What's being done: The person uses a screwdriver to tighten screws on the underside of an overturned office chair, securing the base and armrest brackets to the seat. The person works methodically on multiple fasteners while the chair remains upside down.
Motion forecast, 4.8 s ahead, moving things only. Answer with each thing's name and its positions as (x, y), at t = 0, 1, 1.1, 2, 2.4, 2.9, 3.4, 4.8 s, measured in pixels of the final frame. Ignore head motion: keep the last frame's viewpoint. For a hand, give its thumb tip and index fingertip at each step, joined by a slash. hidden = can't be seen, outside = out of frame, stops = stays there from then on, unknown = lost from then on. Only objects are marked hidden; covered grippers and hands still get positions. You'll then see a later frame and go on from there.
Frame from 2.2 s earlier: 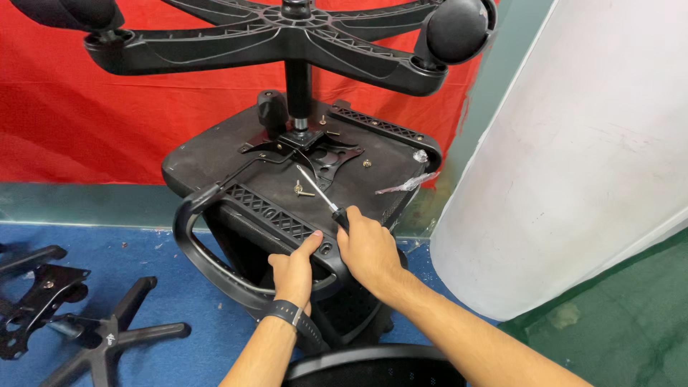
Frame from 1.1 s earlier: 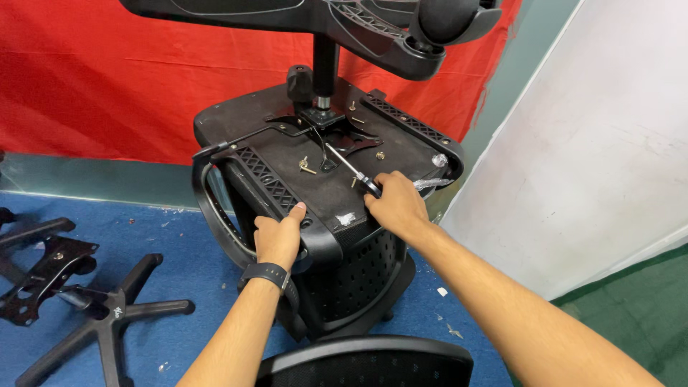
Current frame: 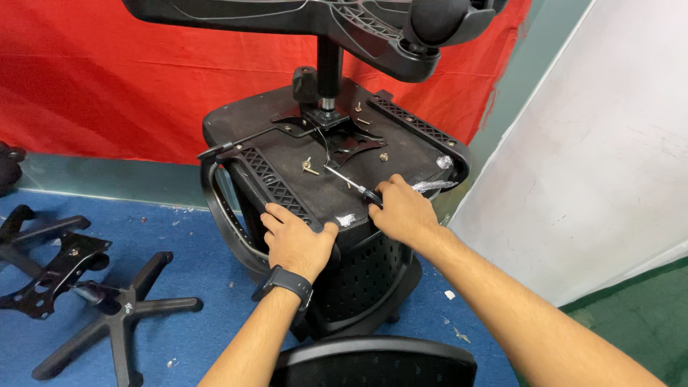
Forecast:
black-handled screwdriver: (359, 188) (424, 165) (428, 171) (323, 196) (345, 203) (379, 210) (358, 167) (301, 160)
black office chair with armrests and wheeled base: (328, 123) (337, 122) (339, 121) (340, 130) (368, 129) (351, 135) (339, 137) (302, 135)
left hand: (332, 226)/(264, 205) (278, 208)/(245, 188) (276, 206)/(245, 187) (338, 258)/(289, 238) (426, 308)/(381, 257) (302, 193)/(309, 203) (284, 220)/(273, 205) (323, 232)/(290, 205)
right hand: (371, 208)/(380, 195) (431, 184)/(444, 171) (433, 188)/(443, 174) (335, 218)/(345, 206) (358, 227)/(368, 206) (412, 228)/(400, 207) (377, 165)/(371, 135) (300, 153)/(297, 118)

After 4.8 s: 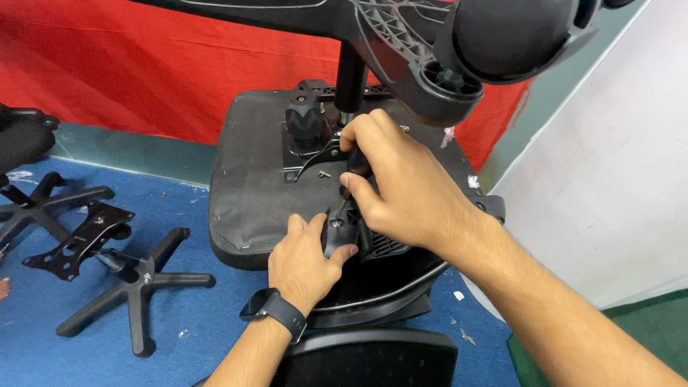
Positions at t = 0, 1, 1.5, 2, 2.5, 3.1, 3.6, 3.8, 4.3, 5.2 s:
black-handled screwdriver: (348, 190) (340, 184) (341, 178) (348, 172) (341, 170) (342, 172) (346, 174) (346, 181) (351, 180) (349, 173)
black office chair with armrests and wheeled base: (342, 145) (334, 144) (331, 137) stops
left hand: (354, 250)/(321, 216) (355, 263)/(322, 210) (361, 258)/(324, 207) (364, 256)/(326, 206) (365, 257)/(328, 208) (365, 258)/(327, 208) (354, 224)/(347, 212) (353, 225)/(347, 215) stops
right hand: (348, 182)/(349, 146) (332, 164)/(341, 145) (330, 143)/(353, 130) (336, 141)/(366, 125) (340, 164)/(329, 138) (356, 169)/(334, 160) (344, 169)/(327, 156) (329, 155)/(359, 128) (339, 147)/(374, 126) (343, 164)/(339, 150)

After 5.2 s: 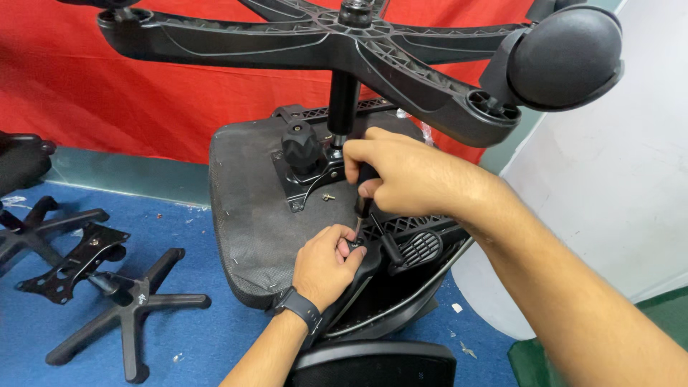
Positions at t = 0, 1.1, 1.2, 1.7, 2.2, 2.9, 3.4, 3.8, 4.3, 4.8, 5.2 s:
black-handled screwdriver: (363, 202) (371, 203) (368, 203) (369, 199) (376, 206) (363, 203) (372, 205) stops
left hand: (362, 251)/(352, 240) (365, 252)/(357, 241) (365, 251)/(357, 239) (362, 249)/(356, 235) (363, 250)/(357, 235) (363, 249)/(354, 234) (363, 249)/(354, 235) (363, 250)/(353, 233) (363, 251)/(354, 231) (361, 250)/(353, 226) (343, 243)/(349, 226)
right hand: (357, 194)/(352, 179) (369, 184)/(384, 175) (370, 203)/(360, 191) (362, 203)/(348, 149) (373, 171)/(400, 168) (354, 201)/(340, 163) (349, 185)/(367, 131) (371, 198)/(365, 190) (371, 194)/(367, 167) (363, 176)/(382, 132) (389, 196)/(369, 180)

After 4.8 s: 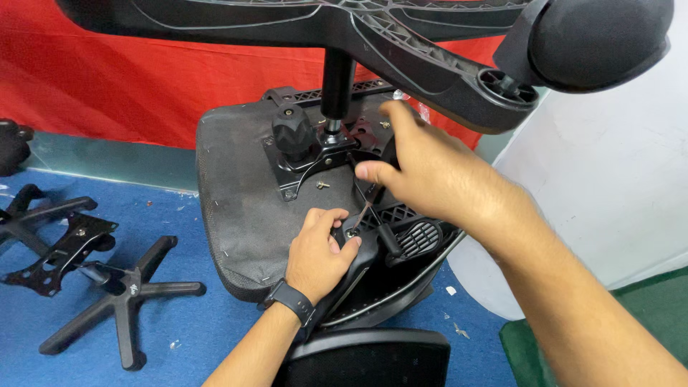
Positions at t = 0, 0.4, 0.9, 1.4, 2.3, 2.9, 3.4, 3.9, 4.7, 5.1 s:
black-handled screwdriver: (373, 193) (367, 192) (371, 192) (365, 192) (362, 192) (387, 214) (376, 232) (364, 225) stops
black office chair with armrests and wheeled base: (331, 151) (333, 147) (329, 146) (328, 147) (330, 147) (350, 158) (345, 162) (348, 160) (344, 160) (342, 161)
left hand: (355, 241)/(347, 216) (337, 233)/(343, 216) (336, 231)/(344, 215) (340, 232)/(344, 215) (364, 255)/(342, 218) (325, 239)/(328, 234) (321, 241)/(320, 242) (321, 240)/(320, 240) (319, 241)/(315, 242) (318, 240)/(314, 242)
right hand: (359, 164)/(379, 118) (385, 186)/(365, 168) (369, 166)/(396, 141) (370, 173)/(377, 161) (353, 170)/(365, 154) (391, 219)/(391, 189) (374, 238)/(368, 209) (350, 215)/(347, 194) (344, 188)/(378, 171) (345, 202)/(369, 155)

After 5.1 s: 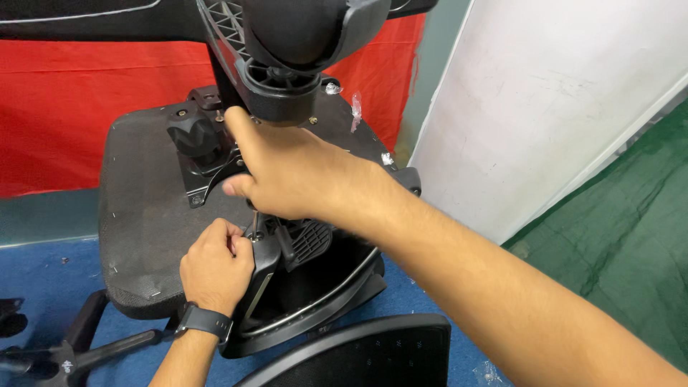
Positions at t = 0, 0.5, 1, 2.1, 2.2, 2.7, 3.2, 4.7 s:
black-handled screwdriver: (255, 204) (253, 203) (253, 202) (253, 198) (260, 197) (252, 204) (256, 200) (233, 220)
right hand: (227, 189)/(241, 138) (232, 176)/(258, 155) (231, 172)/(249, 147) (233, 185)/(222, 143) (234, 173)/(263, 140) (226, 182)/(262, 162) (237, 181)/(258, 161) (199, 186)/(177, 154)

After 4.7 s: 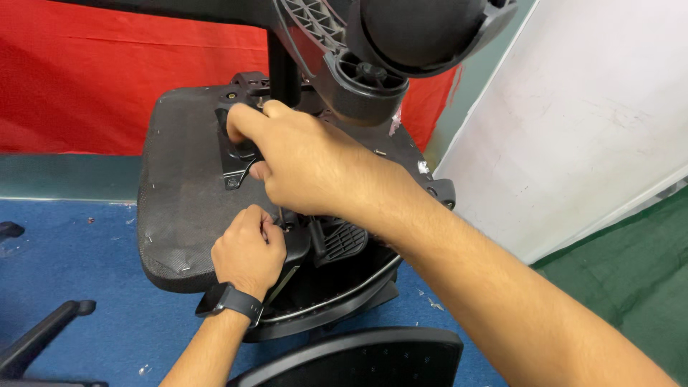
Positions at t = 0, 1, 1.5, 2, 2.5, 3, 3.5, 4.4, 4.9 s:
black-handled screwdriver: (278, 207) (291, 199) (305, 194) (295, 210) (286, 210) (282, 210) (294, 200) (296, 197) (300, 191)
right hand: (251, 169)/(235, 134) (276, 169)/(276, 150) (286, 177)/(307, 160) (287, 188)/(298, 168) (287, 183)/(277, 173) (277, 185)/(266, 169) (291, 186)/(276, 149) (320, 205)/(295, 202) (301, 194)/(281, 162)

